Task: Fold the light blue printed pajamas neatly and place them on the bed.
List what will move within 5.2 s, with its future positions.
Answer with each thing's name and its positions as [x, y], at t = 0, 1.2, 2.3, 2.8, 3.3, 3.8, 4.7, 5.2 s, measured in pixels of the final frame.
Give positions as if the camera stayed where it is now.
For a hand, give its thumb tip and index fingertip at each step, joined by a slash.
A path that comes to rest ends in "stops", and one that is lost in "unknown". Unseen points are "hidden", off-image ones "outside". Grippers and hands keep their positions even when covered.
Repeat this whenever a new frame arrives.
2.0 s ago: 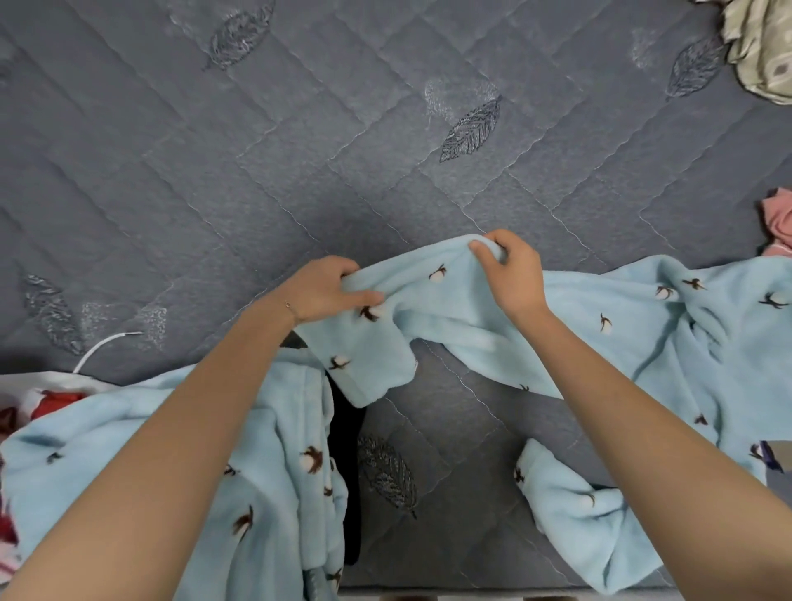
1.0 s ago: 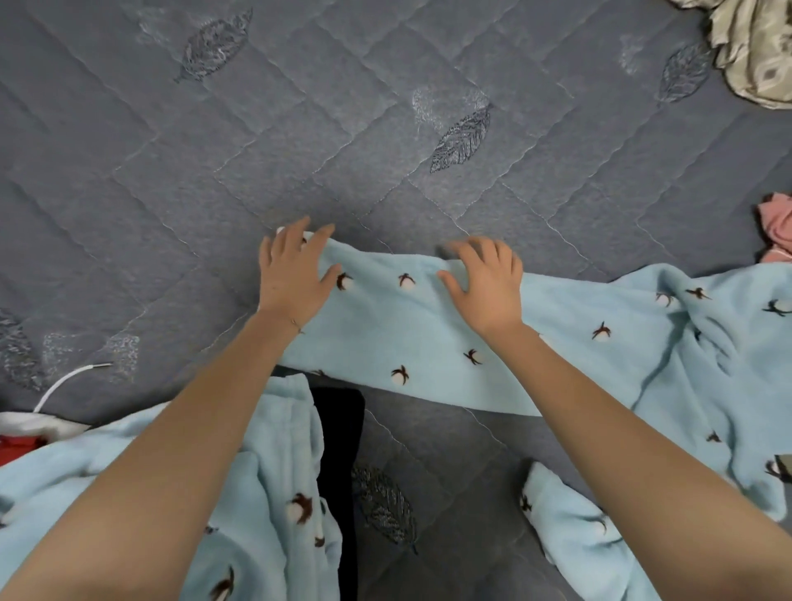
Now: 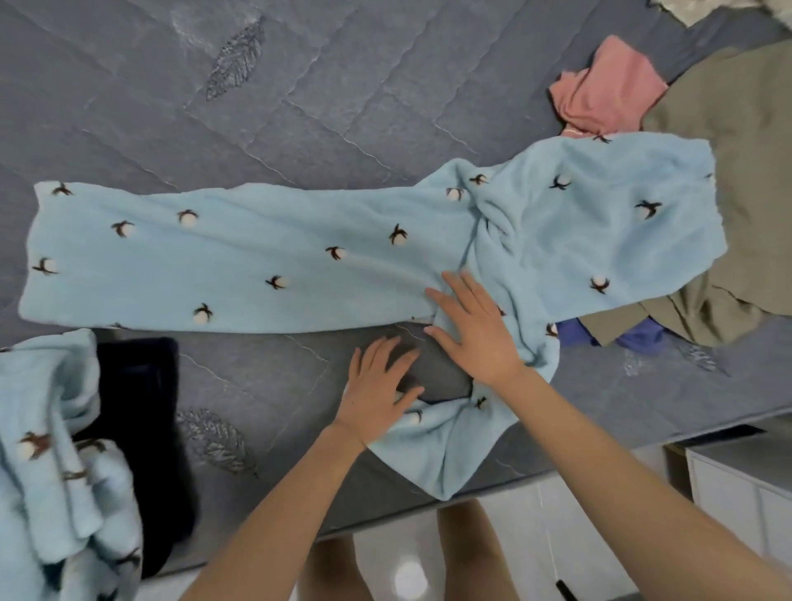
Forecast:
light blue printed pajama pants: [415, 254] [410, 261] [405, 257] [408, 256] [408, 258] [406, 249] [398, 253] [400, 238]
left hand: [421, 387]/[415, 356] [265, 282]/[264, 272] [246, 241]/[255, 238] [362, 303]/[347, 295] [326, 286]/[328, 291] [305, 204]/[300, 213] [260, 193]/[259, 190] [243, 252]/[225, 254]
right hand: [428, 322]/[431, 291] [374, 332]/[388, 318] [402, 238]/[407, 235] [425, 277]/[438, 261] [433, 278]/[433, 270] [430, 190]/[433, 201] [384, 196]/[381, 171] [282, 225]/[284, 203]

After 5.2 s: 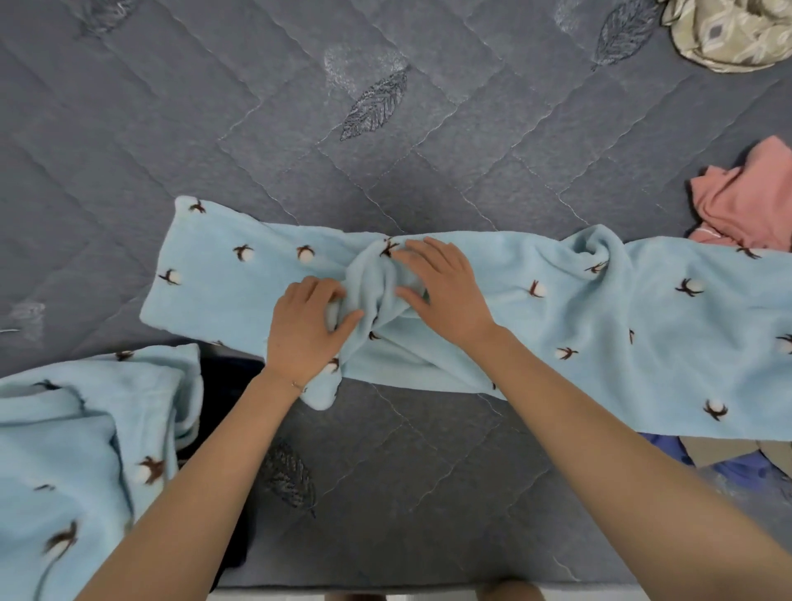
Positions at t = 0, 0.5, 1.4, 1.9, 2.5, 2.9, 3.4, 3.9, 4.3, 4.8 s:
light blue printed pajama pants: [507, 316] [490, 321] [454, 339] [450, 334] [443, 334] [432, 339] [436, 334] [453, 322] [473, 311] [488, 313]
left hand: [360, 309]/[337, 302] [298, 292]/[299, 285] [200, 274]/[198, 277] [174, 258]/[182, 266] [285, 310]/[259, 283] [189, 291]/[175, 285] [149, 228]/[141, 223] [240, 266]/[232, 218] [365, 329]/[370, 293] [425, 370]/[426, 357]
right hand: [399, 287]/[400, 260] [345, 296]/[349, 268] [330, 284]/[340, 281] [301, 259]/[323, 269] [291, 250]/[307, 277] [285, 272]/[314, 271] [285, 240]/[306, 245] [312, 283]/[328, 239] [428, 342]/[453, 302] [483, 401]/[500, 361]

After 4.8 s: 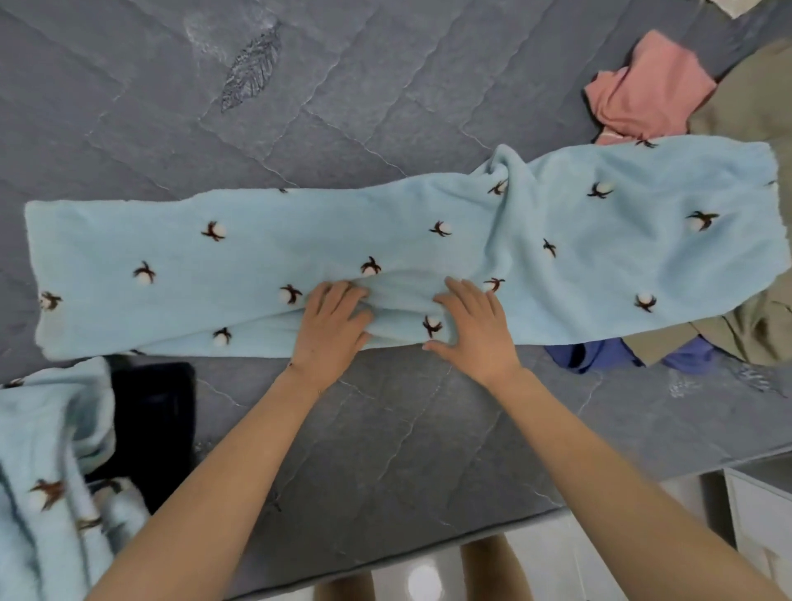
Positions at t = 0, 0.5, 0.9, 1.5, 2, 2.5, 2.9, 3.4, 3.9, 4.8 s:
light blue printed pajama pants: [415, 260] [433, 278] [430, 276] [465, 272] [531, 258] [619, 247] [719, 232] [606, 243] [375, 234] [313, 264]
left hand: [362, 332]/[361, 318] [392, 375]/[380, 375] [365, 336]/[350, 289] [561, 274]/[546, 224] [674, 241]/[647, 192] [782, 185]/[735, 186] outside [656, 116]/[614, 151] [279, 231]/[276, 201] [208, 316]/[221, 262]
right hand: [428, 350]/[438, 307] [448, 352]/[448, 350] [445, 333]/[459, 292] [629, 243]/[647, 198] [701, 214]/[750, 163] [773, 187]/[761, 196] outside [664, 157]/[628, 149] [351, 265]/[374, 199] [328, 302]/[348, 235]

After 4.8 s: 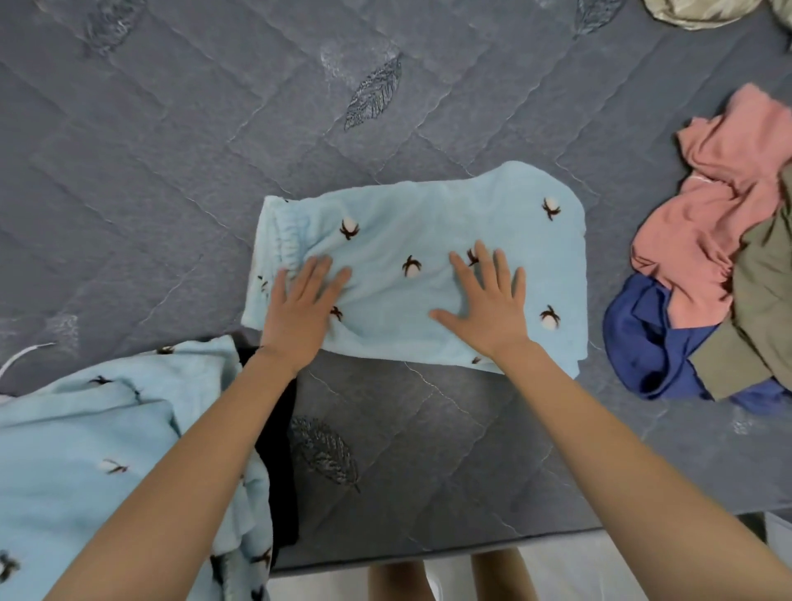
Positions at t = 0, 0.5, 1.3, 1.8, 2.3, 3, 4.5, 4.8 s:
light blue printed pajama pants: [421, 273] [403, 276] [446, 270] [402, 268] [385, 268] [401, 281] [410, 305] [414, 308]
left hand: [319, 309]/[341, 263] [424, 310]/[412, 268] [541, 316]/[526, 265] [460, 223]/[483, 236] [322, 262]/[304, 242] [372, 284]/[301, 261] [372, 327]/[346, 310] [355, 402]/[334, 358]
right hand: [432, 308]/[455, 250] [515, 283]/[576, 234] [654, 255]/[662, 250] [484, 250]/[481, 227] [417, 291]/[435, 228] [413, 220]/[441, 175] [446, 312]/[451, 297] [473, 367]/[471, 339]

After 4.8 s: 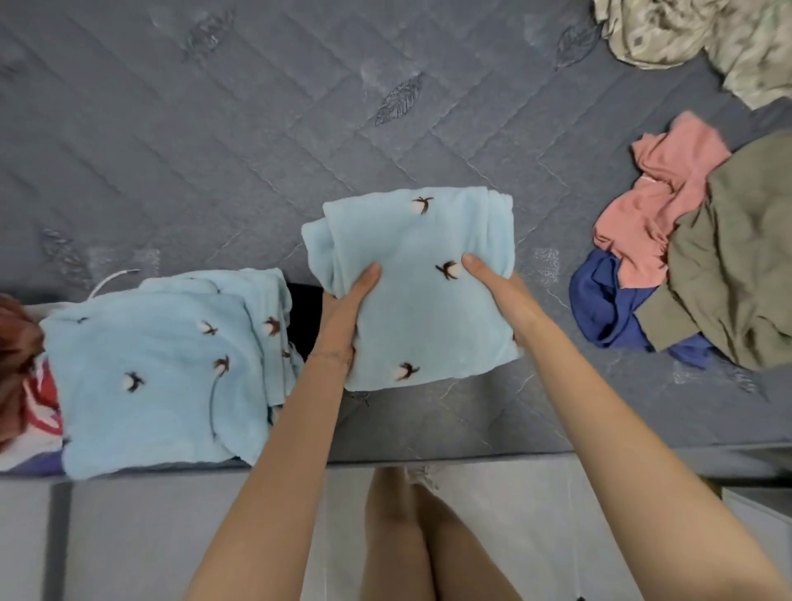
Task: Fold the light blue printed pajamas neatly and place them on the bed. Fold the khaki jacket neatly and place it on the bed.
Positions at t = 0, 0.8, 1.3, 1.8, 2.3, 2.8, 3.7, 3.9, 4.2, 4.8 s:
light blue printed pajama pants: [418, 285] [213, 331] [213, 342] [213, 345] [183, 344] [140, 346] stops
khaki jacket: [736, 254] [736, 254] [736, 254] [736, 254] [736, 254] [736, 254] [736, 254] [736, 254] [736, 254] outside
left hand: [384, 270]/[367, 260] outside [45, 346]/[59, 354] [25, 359]/[2, 340] [103, 389]/[73, 330] [488, 426]/[466, 348] [720, 326]/[714, 263] [739, 293]/[731, 235] [745, 270]/[727, 224] [717, 245]/[700, 221]
right hand: [460, 257]/[461, 254] [131, 351]/[157, 336] [160, 347]/[206, 339] [129, 359]/[235, 341] [205, 404]/[266, 339] [578, 477]/[636, 409] outside outside outside [740, 282]/[779, 273]

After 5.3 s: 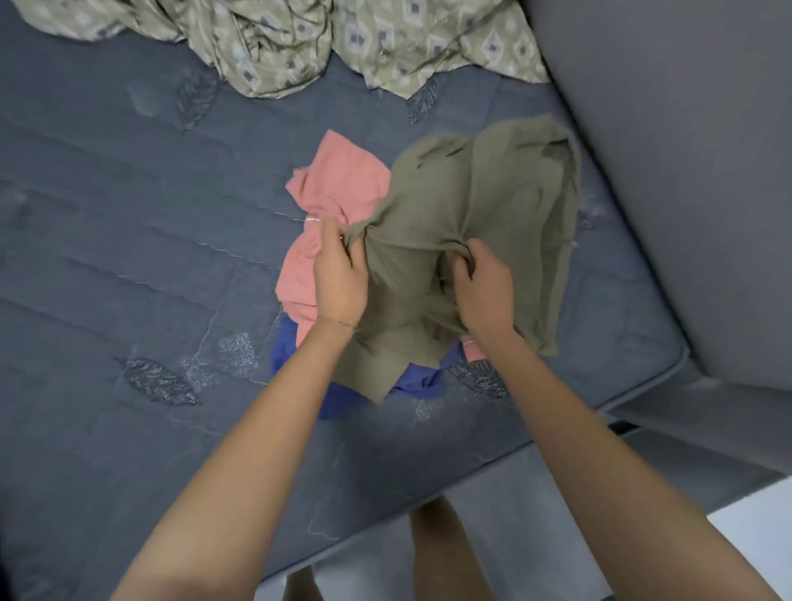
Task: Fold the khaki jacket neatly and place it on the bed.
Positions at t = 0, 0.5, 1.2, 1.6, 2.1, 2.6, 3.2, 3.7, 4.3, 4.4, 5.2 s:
khaki jacket: [458, 242] [158, 413] outside outside outside [134, 411] [118, 419] outside outside outside outside
left hand: [354, 237]/[351, 244] outside unknown
right hand: [457, 256]/[461, 273] [2, 301]/[104, 297] outside outside [21, 513]/[45, 460] [115, 514]/[111, 448] [139, 482]/[146, 479] outside unknown

